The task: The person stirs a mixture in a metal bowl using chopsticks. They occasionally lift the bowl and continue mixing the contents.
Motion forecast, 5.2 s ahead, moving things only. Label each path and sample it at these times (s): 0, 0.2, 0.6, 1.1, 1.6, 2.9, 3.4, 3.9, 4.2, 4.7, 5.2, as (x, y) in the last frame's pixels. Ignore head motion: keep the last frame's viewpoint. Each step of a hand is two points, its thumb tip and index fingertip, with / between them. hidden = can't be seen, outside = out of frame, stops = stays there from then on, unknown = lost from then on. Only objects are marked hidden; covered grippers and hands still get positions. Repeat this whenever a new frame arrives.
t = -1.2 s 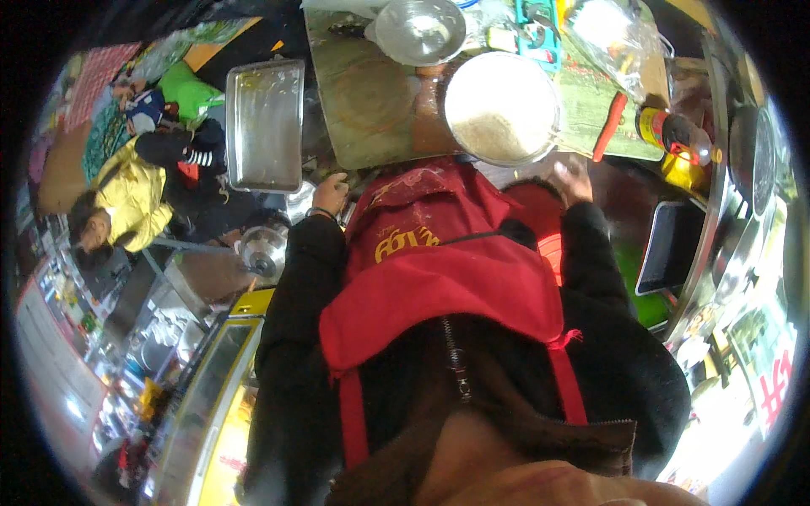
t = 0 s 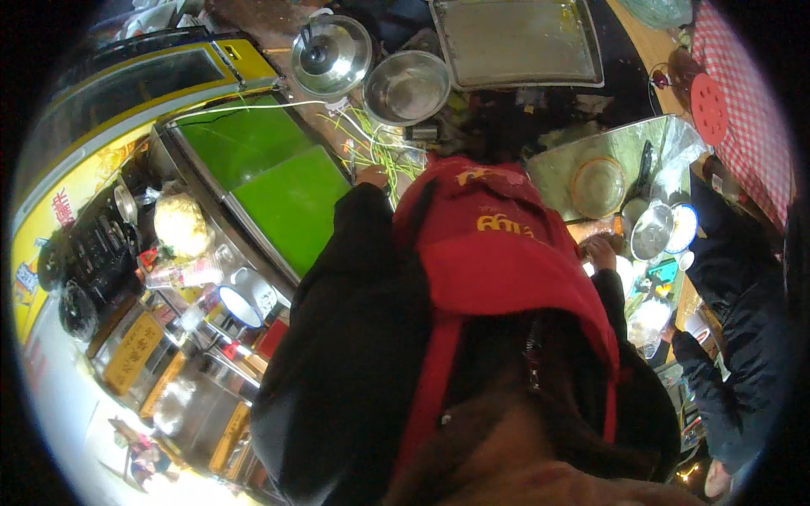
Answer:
large stainless steel basin: (406, 87) (406, 87) (406, 87) (406, 87) (406, 87) (402, 88) (387, 113) (359, 32) outside outside outside
left hand: (382, 183)/(383, 179) (384, 195)/(387, 189) (376, 201)/(375, 196) (352, 201)/(353, 194) (309, 232)/(305, 229) (262, 241)/(232, 255) (260, 241)/(233, 256) (258, 246)/(237, 253) (256, 244)/(236, 250) (258, 246)/(239, 253) (264, 254)/(249, 261)
right hand: (588, 248)/(586, 244) (588, 234)/(588, 229) (586, 218)/(585, 212) (584, 193)/(583, 184) (569, 123)/(565, 124) (440, 107)/(442, 110) (437, 132)/(437, 133) (456, 74)/(452, 73) (521, 5)/(512, 2) outside outside

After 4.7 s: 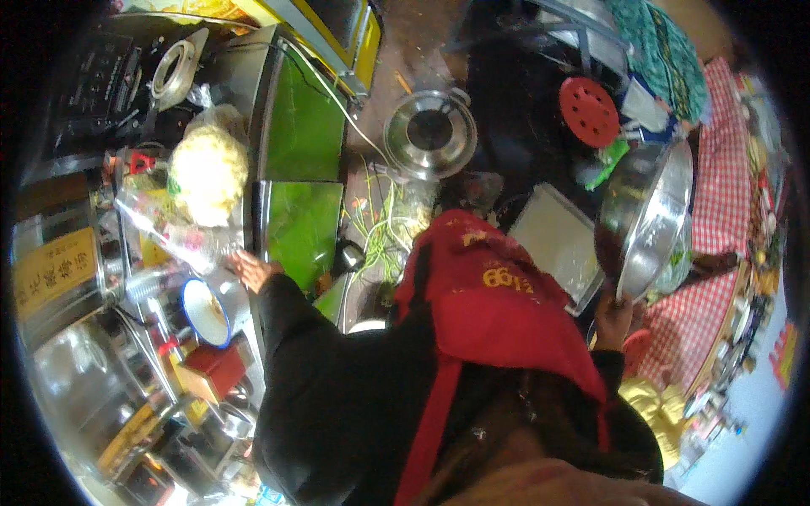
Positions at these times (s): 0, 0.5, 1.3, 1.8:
large stainless steel basin: (644, 218) (567, 78) outside hidden
left hand: (257, 258)/(236, 250) (257, 271)/(238, 264) (350, 25)/(346, 25) unknown
right hand: (622, 290)/(620, 283) (591, 149)/(587, 147) outside unknown

